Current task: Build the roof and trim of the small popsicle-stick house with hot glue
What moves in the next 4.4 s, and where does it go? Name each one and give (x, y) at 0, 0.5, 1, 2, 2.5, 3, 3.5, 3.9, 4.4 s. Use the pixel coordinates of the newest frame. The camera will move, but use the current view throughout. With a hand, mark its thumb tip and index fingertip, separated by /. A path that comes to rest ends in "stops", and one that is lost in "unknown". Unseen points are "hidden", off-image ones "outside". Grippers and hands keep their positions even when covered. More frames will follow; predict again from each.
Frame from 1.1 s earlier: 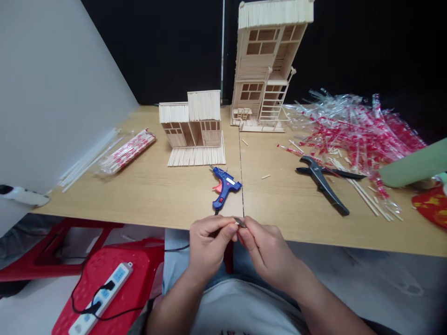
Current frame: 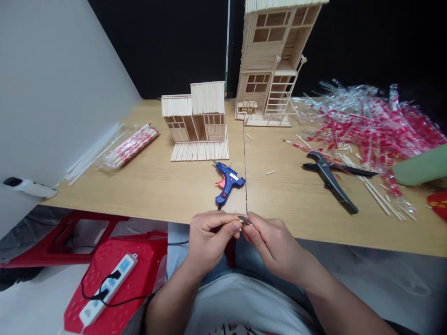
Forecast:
thin wooden stick: (240, 225) (240, 225) (242, 225) (246, 221) (244, 228) (247, 231) (246, 237) (246, 239) (246, 235)
small metal knife blade: (245, 220) (245, 221) (248, 225) (262, 219) (256, 225) (259, 230) (258, 237) (256, 240) (256, 236)
left hand: (242, 221)/(248, 227) (241, 221)/(247, 222) (243, 227)/(251, 225) (233, 225)/(242, 225) (232, 229)/(243, 228) (233, 233)/(244, 230) (230, 237)/(241, 233) stops
right hand: (244, 229)/(242, 239) (244, 227)/(245, 237) (245, 232)/(245, 243) (260, 223)/(256, 228) (254, 235)/(265, 248) (258, 240)/(266, 254) (257, 246)/(261, 255) (257, 250)/(264, 259) (257, 240)/(258, 250)

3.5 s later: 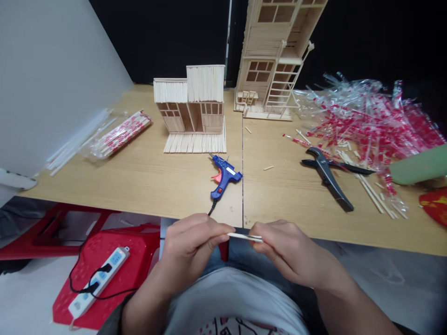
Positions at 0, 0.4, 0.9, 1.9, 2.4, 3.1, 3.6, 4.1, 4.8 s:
thin wooden stick: (242, 236) (241, 239) (242, 234) (242, 230) (247, 232) (249, 237) (251, 241) (250, 245) (243, 250)
small metal knife blade: (254, 236) (253, 239) (252, 235) (248, 231) (246, 231) (245, 233) (245, 235) (244, 239) (237, 243)
left hand: (225, 236)/(236, 233) (222, 238)/(233, 233) (224, 235)/(235, 232) (225, 233)/(236, 232) (230, 234)/(240, 231) (234, 237)/(243, 234) (235, 240)/(243, 237) (236, 243)/(245, 240) (228, 246)/(237, 245)
right hand: (254, 247)/(257, 255) (253, 250)/(260, 259) (253, 239)/(254, 249) (250, 237)/(250, 247) (251, 241)/(253, 253) (250, 247)/(257, 262) (249, 248)/(251, 258) (246, 252)/(251, 263) (239, 251)/(243, 264)

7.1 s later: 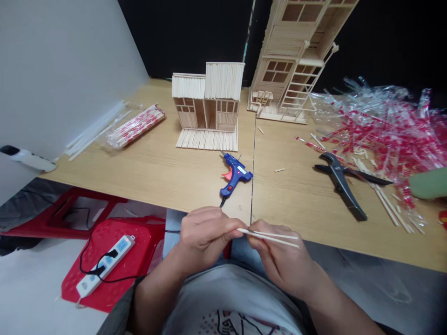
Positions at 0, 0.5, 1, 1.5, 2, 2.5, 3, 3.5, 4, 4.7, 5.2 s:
thin wooden stick: (265, 236) (265, 248) (259, 246) (258, 246) (263, 233) (266, 237) (266, 235) (268, 245) (271, 250) (268, 242) (268, 253)
left hand: (242, 232)/(247, 231) (242, 237)/(249, 235) (240, 239)/(247, 238) (237, 237)/(245, 236) (237, 226)/(245, 220) (237, 228)/(246, 224) (237, 227)/(245, 223) (239, 235)/(247, 233) (240, 233)/(247, 233) (239, 231)/(246, 229) (241, 236)/(250, 238)
right hand: (255, 241)/(252, 253) (257, 249)/(257, 262) (250, 247)/(251, 259) (248, 246)/(244, 258) (253, 236)/(248, 249) (254, 235)/(248, 244) (253, 232)/(246, 242) (259, 249)/(256, 261) (258, 246)/(259, 260) (252, 242)/(252, 255) (252, 247)/(252, 262)

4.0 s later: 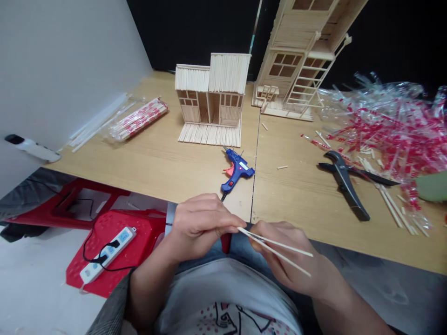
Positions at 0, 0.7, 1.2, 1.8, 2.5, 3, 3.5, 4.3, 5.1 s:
thin wooden stick: (270, 244) (268, 237) (267, 247) (263, 251) (265, 245) (265, 246) (267, 245) (278, 234) (281, 238)
left hand: (240, 227)/(247, 227) (239, 224)/(246, 222) (241, 230)/(249, 232) (238, 231)/(246, 232) (241, 230)/(248, 230) (239, 230)/(249, 229) (244, 234)/(253, 231) (245, 226)/(258, 222) (249, 233)/(260, 228)
right hand: (258, 240)/(258, 254) (252, 236)/(251, 249) (252, 242)/(251, 256) (249, 243)/(250, 259) (248, 241)/(246, 255) (249, 242)/(247, 255) (248, 240)/(244, 254) (250, 231)/(243, 241) (251, 239)/(252, 255)

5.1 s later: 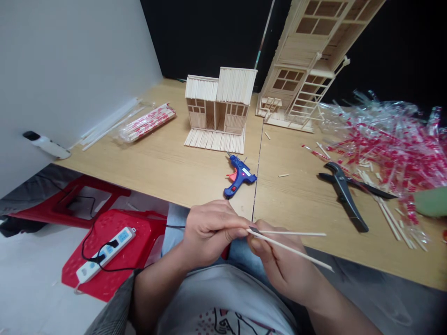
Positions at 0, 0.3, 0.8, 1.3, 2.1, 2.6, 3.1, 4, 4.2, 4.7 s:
thin wooden stick: (283, 240) (284, 248) (282, 243) (274, 226) (285, 234) (283, 253) (282, 250) (277, 215) (279, 210) (285, 209)
small metal knife blade: (254, 229) (253, 230) (253, 226) (249, 220) (254, 220) (253, 231) (251, 228) (266, 208) (277, 216) (276, 214)
left hand: (253, 234)/(263, 230) (251, 231)/(261, 231) (252, 228)/(264, 230) (246, 220)/(255, 218) (254, 225)/(262, 222) (252, 232)/(258, 231) (254, 232)/(260, 231) (255, 211)/(264, 196) (288, 224)/(295, 209) (288, 207)/(289, 206)
right hand: (254, 240)/(254, 257) (255, 243)/(258, 256) (251, 240)/(251, 251) (248, 225)/(245, 238) (253, 231)/(248, 242) (255, 241)/(252, 253) (253, 237)/(253, 250) (270, 220)/(266, 221) (285, 227)/(279, 228) (290, 226)/(283, 225)

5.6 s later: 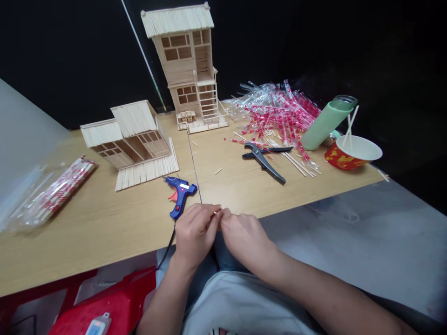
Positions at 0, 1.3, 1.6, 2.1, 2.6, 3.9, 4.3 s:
thin wooden stick: (218, 212) (213, 199) (215, 200) (230, 190) (245, 203) (243, 211) (241, 210)
small metal knife blade: hidden hidden hidden (221, 195) (228, 209) (226, 219) (222, 219)
left hand: (219, 213)/(224, 212) (212, 197)/(213, 198) (213, 195)/(215, 196) (211, 202)/(212, 196) (223, 207)/(226, 207) (222, 221)/(222, 213) (220, 221)/(219, 214)
right hand: (231, 220)/(226, 222) (226, 212)/(223, 212) (228, 211)/(224, 211) (223, 203)/(227, 217) (229, 212)/(224, 222) (225, 224)/(229, 236) (223, 224)/(227, 235)

